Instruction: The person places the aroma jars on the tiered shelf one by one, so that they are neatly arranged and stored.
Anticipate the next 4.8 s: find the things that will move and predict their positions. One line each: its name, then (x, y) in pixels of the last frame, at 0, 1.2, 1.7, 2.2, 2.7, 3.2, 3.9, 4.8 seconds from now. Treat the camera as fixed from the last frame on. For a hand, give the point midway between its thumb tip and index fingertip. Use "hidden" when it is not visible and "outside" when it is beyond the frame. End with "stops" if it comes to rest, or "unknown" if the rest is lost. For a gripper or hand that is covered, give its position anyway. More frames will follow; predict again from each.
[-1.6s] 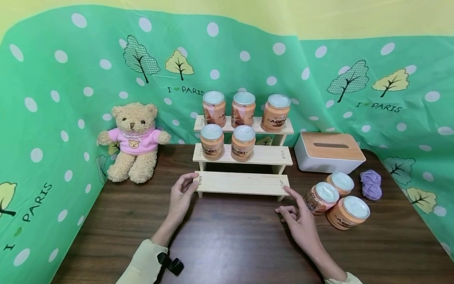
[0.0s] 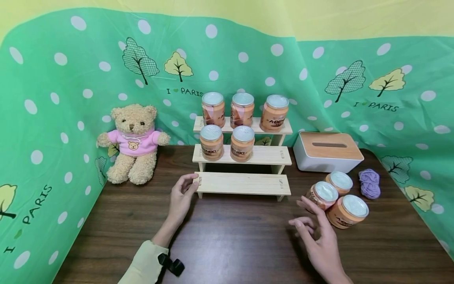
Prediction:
orange aroma jar with silver lid: (348, 211) (348, 211) (348, 211) (348, 211) (348, 211) (348, 212) (348, 213) (365, 212)
right hand: (308, 209) (347, 208) (369, 207) (379, 207) (369, 207) (359, 211) (360, 212) (381, 211)

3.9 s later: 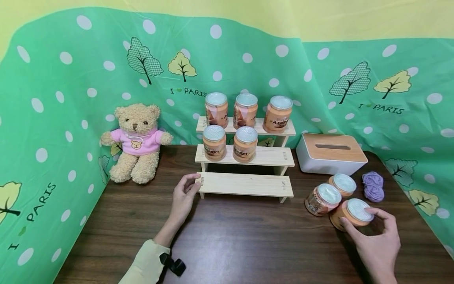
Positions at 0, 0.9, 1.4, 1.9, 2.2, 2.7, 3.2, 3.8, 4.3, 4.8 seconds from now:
orange aroma jar with silver lid: (352, 215) (369, 215) (366, 213) (350, 203) (335, 196) (325, 188) (313, 180) (304, 172) (297, 165) (291, 159)
right hand: (364, 215) (385, 215) (382, 212) (365, 203) (350, 195) (339, 187) (326, 179) (314, 170) (306, 162) (300, 156)

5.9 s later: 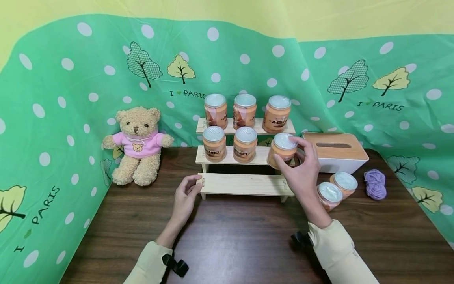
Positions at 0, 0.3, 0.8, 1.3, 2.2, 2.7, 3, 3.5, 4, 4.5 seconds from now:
right hand: (290, 146) (289, 144) (285, 142) (284, 140) (287, 143) (294, 149) (302, 156) (319, 167) (327, 177) (336, 183)

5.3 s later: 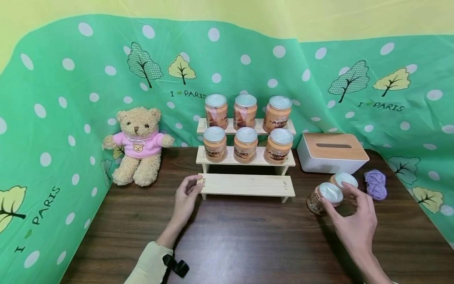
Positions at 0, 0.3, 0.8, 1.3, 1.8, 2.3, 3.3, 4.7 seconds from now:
orange aroma jar with dark picture label: (324, 199) (324, 199) (323, 201) (322, 202) (322, 203) (319, 204) (314, 200) (276, 199)
right hand: (343, 194) (340, 195) (339, 197) (333, 202) (332, 203) (331, 205) (325, 201) (285, 199)

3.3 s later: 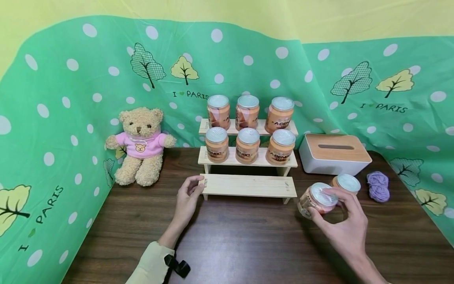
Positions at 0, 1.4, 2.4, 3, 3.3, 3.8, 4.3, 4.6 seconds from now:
orange aroma jar with dark picture label: (317, 201) (279, 199) (252, 193) (239, 191) (235, 190) (231, 188) (228, 184) (228, 181)
right hand: (327, 202) (287, 200) (259, 194) (244, 192) (240, 191) (234, 189) (232, 185) (233, 182)

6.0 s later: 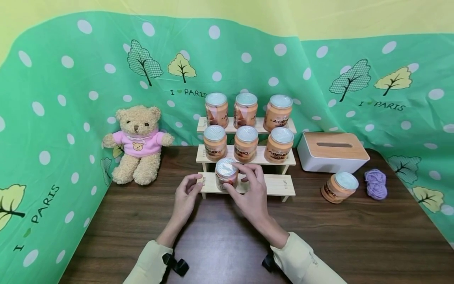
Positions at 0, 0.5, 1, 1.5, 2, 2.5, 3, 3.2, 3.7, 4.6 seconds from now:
right hand: (235, 175) (243, 177) (260, 182) (274, 183) (291, 185) (309, 185) (326, 186) (333, 186) (348, 185) (354, 183)

